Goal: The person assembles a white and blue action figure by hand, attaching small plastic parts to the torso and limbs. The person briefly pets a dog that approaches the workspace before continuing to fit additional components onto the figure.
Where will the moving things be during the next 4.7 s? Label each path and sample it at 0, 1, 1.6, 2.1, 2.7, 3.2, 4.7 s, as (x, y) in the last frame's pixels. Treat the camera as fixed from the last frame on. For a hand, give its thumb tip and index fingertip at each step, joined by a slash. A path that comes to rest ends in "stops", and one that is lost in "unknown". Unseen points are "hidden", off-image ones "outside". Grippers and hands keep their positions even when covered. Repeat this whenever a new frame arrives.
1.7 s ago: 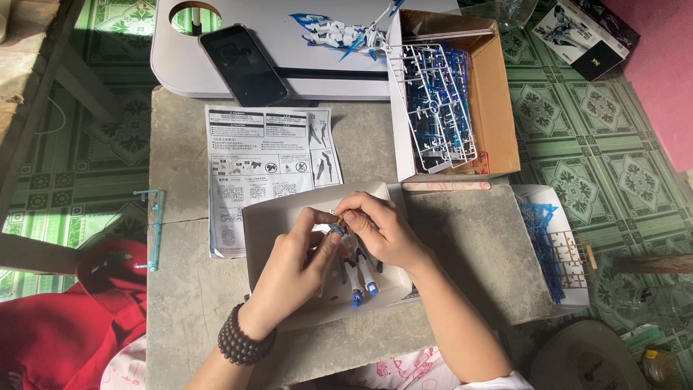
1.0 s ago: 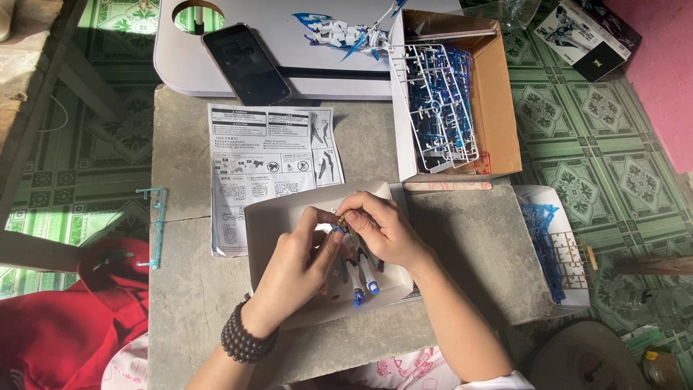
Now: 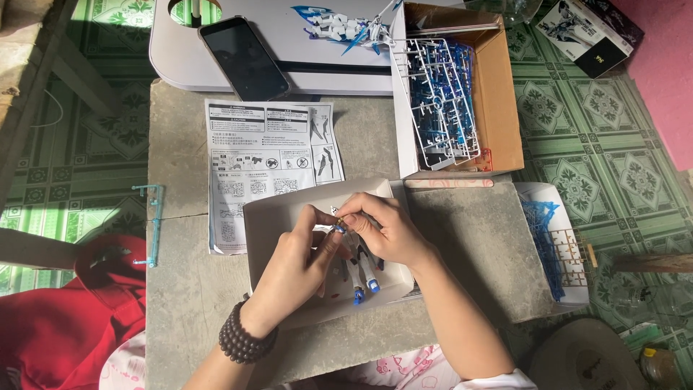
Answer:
small gold plastic part: (339, 221) (341, 229) (338, 225) (342, 199) (340, 209) (341, 218) (334, 220)
black tweezers: hidden hidden hidden (194, 226) (230, 218) (257, 212) (257, 212)
left hand: (339, 239)/(334, 229) (341, 244)/(333, 232) (337, 237)/(337, 229) (154, 181)/(106, 169) (301, 217)/(295, 201) (333, 222)/(328, 222) (323, 228)/(328, 223)
right hand: (346, 221)/(340, 217) (347, 225)/(343, 224) (346, 215)/(340, 224) (355, 202)/(348, 194) (353, 210)/(347, 209) (345, 222)/(340, 215) (344, 223)/(335, 221)

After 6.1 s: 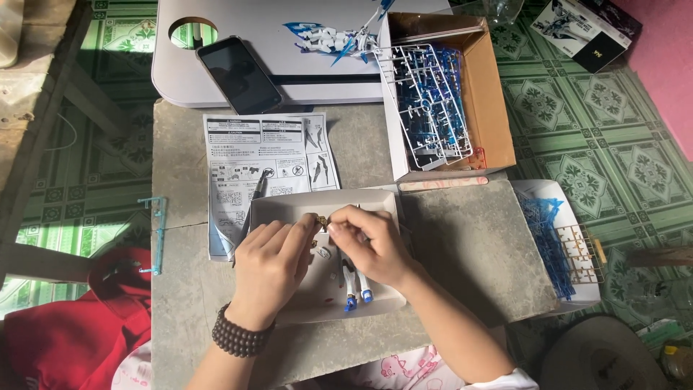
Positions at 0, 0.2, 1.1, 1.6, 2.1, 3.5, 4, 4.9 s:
small gold plastic part: (323, 221) (325, 222) (327, 230) (331, 230) stops
left hand: (310, 224)/(312, 219) (317, 228)/(321, 223) (328, 237)/(324, 239) (331, 239)/(326, 237) (329, 239)/(325, 241) (325, 247)/(320, 240) (311, 240)/(323, 258) (324, 248)/(323, 255)

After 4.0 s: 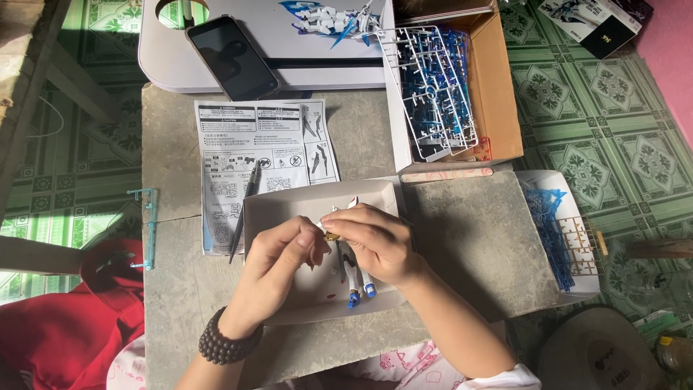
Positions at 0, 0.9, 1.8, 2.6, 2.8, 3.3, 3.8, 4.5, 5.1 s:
small gold plastic part: (330, 235) (328, 230) (323, 225) (319, 224) (321, 225) (323, 227) (322, 225) (327, 230) (315, 218)
left hand: (308, 236)/(321, 254) (321, 244)/(320, 251) (316, 236)/(316, 233) (315, 233)/(316, 226) (317, 235)/(317, 228) (320, 235)/(316, 236) (318, 233)/(312, 232) (322, 237)/(322, 229) (307, 220)/(308, 222)
right hand: (333, 233)/(328, 227) (333, 237)/(328, 219) (332, 237)/(331, 231) (324, 233)/(326, 225) (326, 228)/(328, 225) (330, 226)/(328, 226) (327, 230)/(329, 231) (332, 226)/(331, 223) (318, 210)/(317, 217)

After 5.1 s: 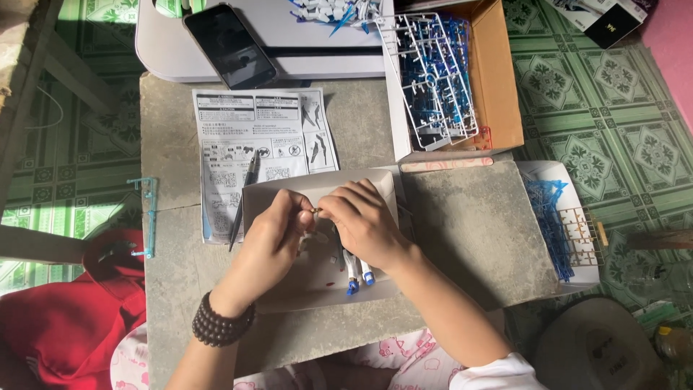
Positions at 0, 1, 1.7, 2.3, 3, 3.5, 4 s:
white and blue action figure: (351, 257) (351, 257) (351, 257) (351, 257) (345, 260) (341, 257) (372, 231)
white figure arm piece: hidden hidden hidden hidden (322, 236) (300, 224) (278, 212)
left hand: (307, 212)/(308, 214) (308, 215)/(307, 214) (300, 212)/(301, 204) (323, 226)/(320, 213) (338, 249)/(328, 231) (325, 233)/(323, 254) (260, 194)/(288, 213)
right hand: (318, 202)/(317, 209) (318, 201)/(321, 213) (386, 160)/(382, 163) (364, 195)/(362, 181) (338, 248)/(344, 222) (335, 247)/(345, 228) (365, 219)/(388, 188)

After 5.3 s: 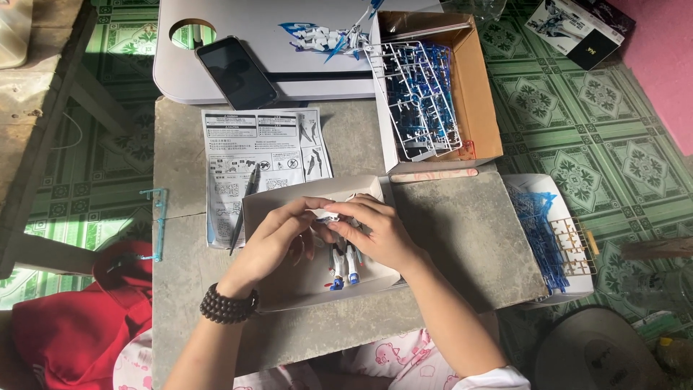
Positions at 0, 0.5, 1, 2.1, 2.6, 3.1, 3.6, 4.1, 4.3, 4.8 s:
white figure arm piece: (325, 216) (331, 215) (331, 215) (327, 216) (329, 216) (362, 264) (362, 264) (362, 264) hidden hidden
left hand: (306, 218)/(330, 205) (321, 224)/(332, 219) (326, 232)/(329, 219) (324, 230)/(323, 213) (322, 229)/(328, 204) (317, 235)/(325, 218) (296, 246)/(292, 240) (353, 272)/(351, 268) (363, 272)/(365, 276) (350, 240)/(348, 233)
right hand: (331, 223)/(325, 209) (333, 222)/(328, 208) (335, 219)/(331, 210) (332, 223)/(325, 213) (338, 224)/(329, 214) (346, 219)/(336, 214) (357, 207)/(346, 205) (369, 204)/(360, 201) (371, 203)/(362, 201) (366, 204)/(357, 194)

